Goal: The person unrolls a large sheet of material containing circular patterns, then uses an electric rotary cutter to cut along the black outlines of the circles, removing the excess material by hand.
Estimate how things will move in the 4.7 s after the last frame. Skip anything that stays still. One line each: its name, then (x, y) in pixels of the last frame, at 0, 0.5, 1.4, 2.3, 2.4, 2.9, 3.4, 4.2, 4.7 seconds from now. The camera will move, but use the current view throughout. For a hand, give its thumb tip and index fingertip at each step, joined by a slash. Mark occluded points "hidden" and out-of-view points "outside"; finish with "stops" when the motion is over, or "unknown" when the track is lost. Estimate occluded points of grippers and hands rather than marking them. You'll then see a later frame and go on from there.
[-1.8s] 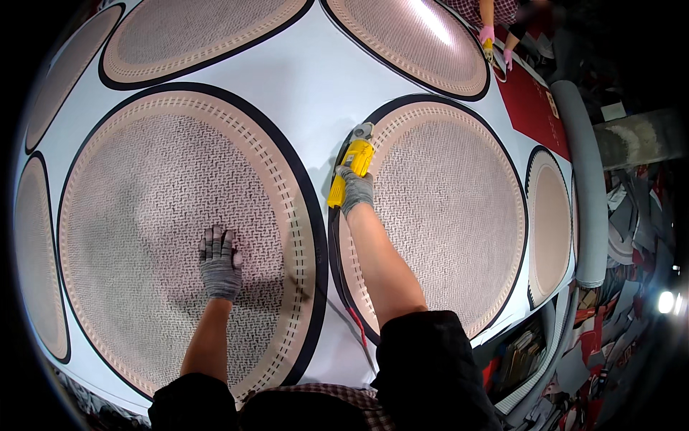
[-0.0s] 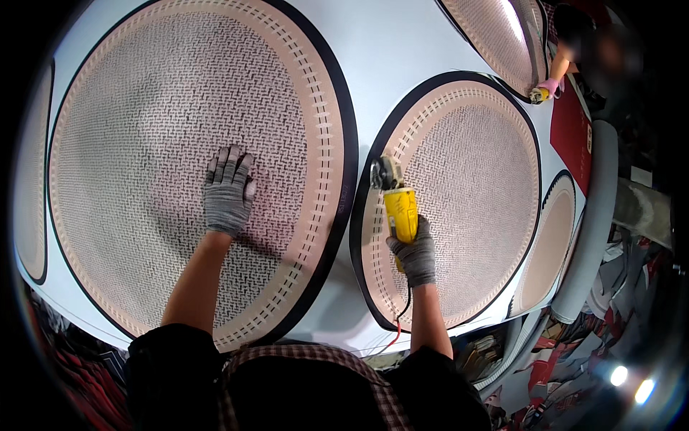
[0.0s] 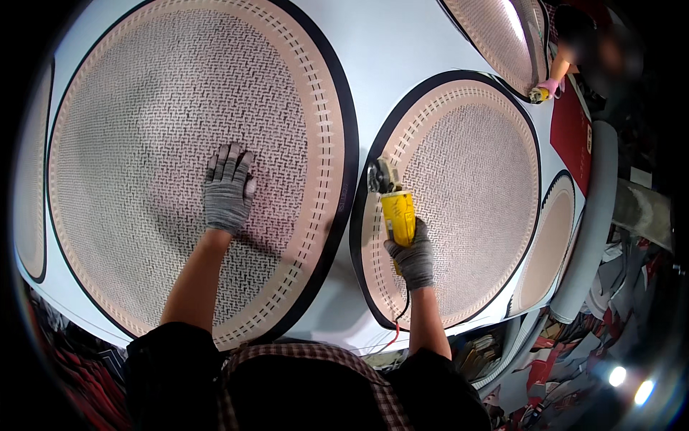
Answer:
yellow electric rotary cutter: (398, 213) (384, 207) (381, 79) (333, 4) outside outside outside outside outside
left hand: (251, 177)/(247, 153) (252, 177)/(247, 153) (257, 181)/(248, 158) (258, 106)/(263, 93) (259, 109)/(263, 95) (264, 109)/(270, 95) (300, 104)/(300, 96) (379, 124)/(376, 119) (374, 91)/(373, 81)
right hand: (386, 241)/(402, 220) (368, 237)/(389, 218) (377, 105)/(390, 85) (334, 25)/(345, 4) (327, 18)/outside outside outside outside outside

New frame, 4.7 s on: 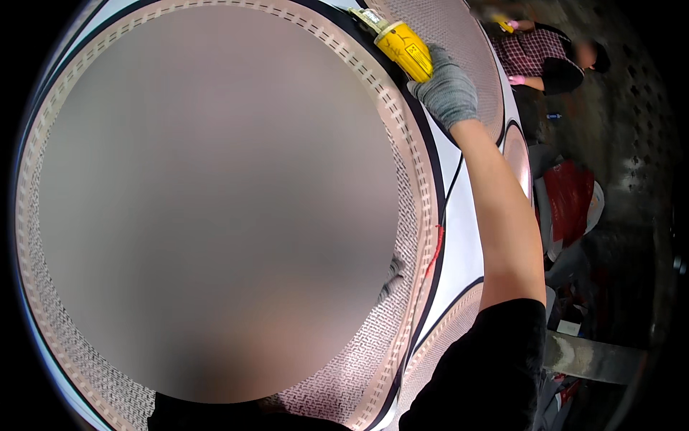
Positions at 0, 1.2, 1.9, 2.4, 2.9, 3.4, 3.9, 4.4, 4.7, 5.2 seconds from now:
yellow electric rotary cutter: (403, 48) outside outside (428, 389) (403, 369) (390, 383) (366, 393) (322, 393) (293, 409) (248, 419)
left hand: (394, 281)/(398, 264) (253, 355)/(261, 338) outside/(246, 420) outside outside outside outside outside outside outside
right hand: (414, 82)/(431, 48) outside outside (441, 393)/(442, 382) (426, 373)/(414, 360) (420, 381)/(400, 374) (392, 392)/(373, 385) (346, 398)/(331, 384) (314, 413)/(301, 404) (268, 430)/(253, 410)

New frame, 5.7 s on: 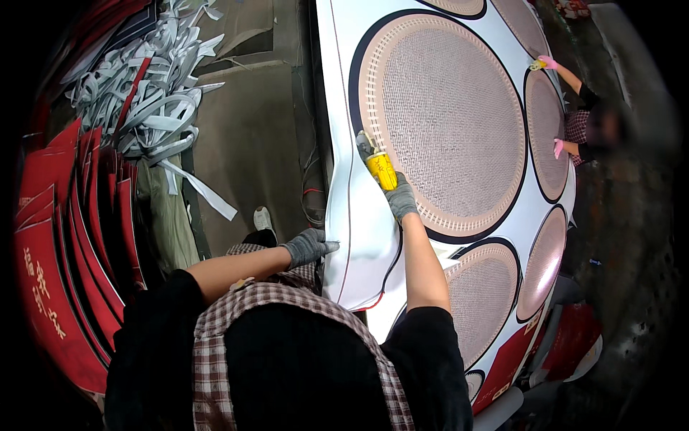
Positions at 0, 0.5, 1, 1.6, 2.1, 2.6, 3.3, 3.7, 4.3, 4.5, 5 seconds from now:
yellow electric rotary cutter: (380, 168) (367, 123) (364, 75) (382, 36) (402, 29) (421, 27) (444, 26) (461, 32) (480, 54) (486, 60) (495, 75)
white strip of excess mat material: (361, 246) (309, 172) (281, 64) outside outside outside outside outside outside outside outside
left hand: (338, 246)/(334, 246) (269, 209)/(274, 202) (222, 122)/(228, 114) outside/(197, 8) unknown
right hand: (390, 171)/(383, 168) (356, 140)/(370, 131) (351, 82)/(363, 80) (367, 34)/(381, 39) (391, 24)/(402, 33) (411, 20)/(417, 30) (435, 17)/(440, 28) (456, 25)/(458, 33) (479, 47)/(479, 56) (485, 52)/(483, 61) (497, 68)/(493, 75)

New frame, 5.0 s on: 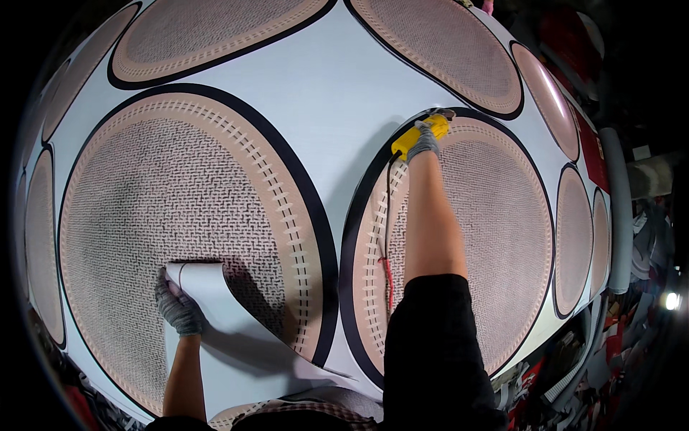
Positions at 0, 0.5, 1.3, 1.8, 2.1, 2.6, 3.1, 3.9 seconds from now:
yellow electric rotary cutter: (423, 131) (441, 133) (374, 298) (365, 230) (351, 178) (306, 111) (262, 72) (170, 55)
white strip of excess mat material: (226, 339) (232, 346) (241, 344) (241, 347) (237, 344) (230, 324) (223, 322) (221, 321)
left hand: (169, 283)/(161, 271) (168, 286)/(163, 271) (177, 274)/(167, 262) (179, 277)/(168, 262) (179, 280)/(170, 265) (215, 241)/(210, 231) (224, 232)/(219, 233) (220, 220)/(222, 226)
right hand: (413, 122)/(416, 130) (442, 128)/(437, 126) (364, 325)/(381, 301) (354, 260)/(371, 238) (347, 208)/(357, 181) (309, 141)/(318, 111) (271, 95)/(276, 61) (183, 64)/(177, 36)

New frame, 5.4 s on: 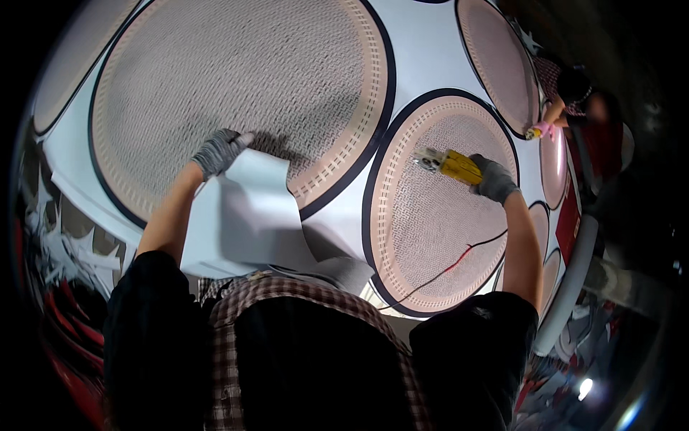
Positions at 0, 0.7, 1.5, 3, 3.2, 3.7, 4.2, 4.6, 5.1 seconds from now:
yellow electric rotary cutter: (458, 167) (402, 145) (366, 166) (231, 226) (211, 228) (173, 212) (136, 193) (120, 173) (104, 137)
white strip of excess mat material: (248, 221) (242, 341) (256, 351) (292, 304) (281, 315) (202, 328) (124, 347) (74, 323) (36, 275)
left hand: (251, 138)/(238, 146) (172, 401)/(188, 399) (210, 413)/(222, 407) (251, 273)/(256, 274) (252, 282)/(251, 283) (192, 337)/(195, 330) (117, 360)/(117, 349) (65, 350)/(66, 342) unknown
right hand: (475, 191)/(473, 160) (431, 151)/(410, 129) (397, 161)/(368, 146) (249, 239)/(238, 219) (227, 243)/(218, 223) (185, 229)/(182, 209) (138, 211)/(141, 190) (120, 192)/(125, 173) (101, 155)/(110, 139)

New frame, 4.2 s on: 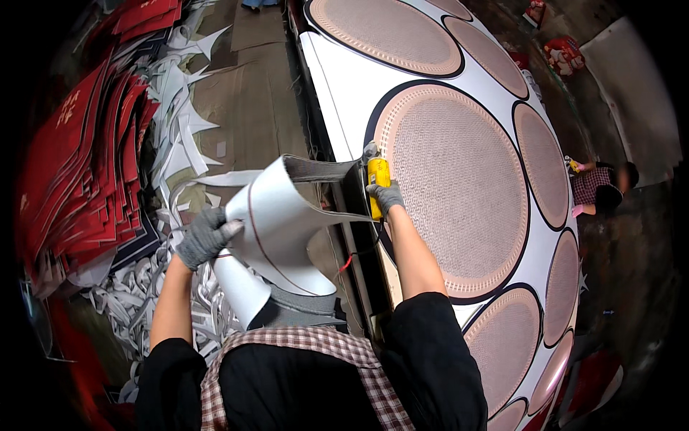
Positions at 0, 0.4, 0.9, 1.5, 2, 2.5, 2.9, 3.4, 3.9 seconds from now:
yellow electric rotary cutter: (378, 178) (377, 153) (381, 119) (398, 107) (404, 102) (411, 99) (423, 101) (442, 106) (461, 111)
white strip of excess mat material: (269, 232) (227, 136) (224, 55) (254, 10) (277, 7) (315, 3) (334, 4) (334, 39) (327, 46)
left hand: (241, 226)/(241, 220) (177, 113)/(180, 118) (174, 14)/(179, 17) outside outside outside outside (358, 25)/(356, 24) (341, 47)/(342, 38)
right hand: (368, 187)/(379, 181) (364, 160)/(376, 157) (369, 123)/(380, 126) (385, 105)/(395, 112) (393, 97)/(401, 106) (400, 92)/(408, 103) (414, 93)/(425, 102) (432, 97)/(444, 109) (458, 104)/(460, 113)

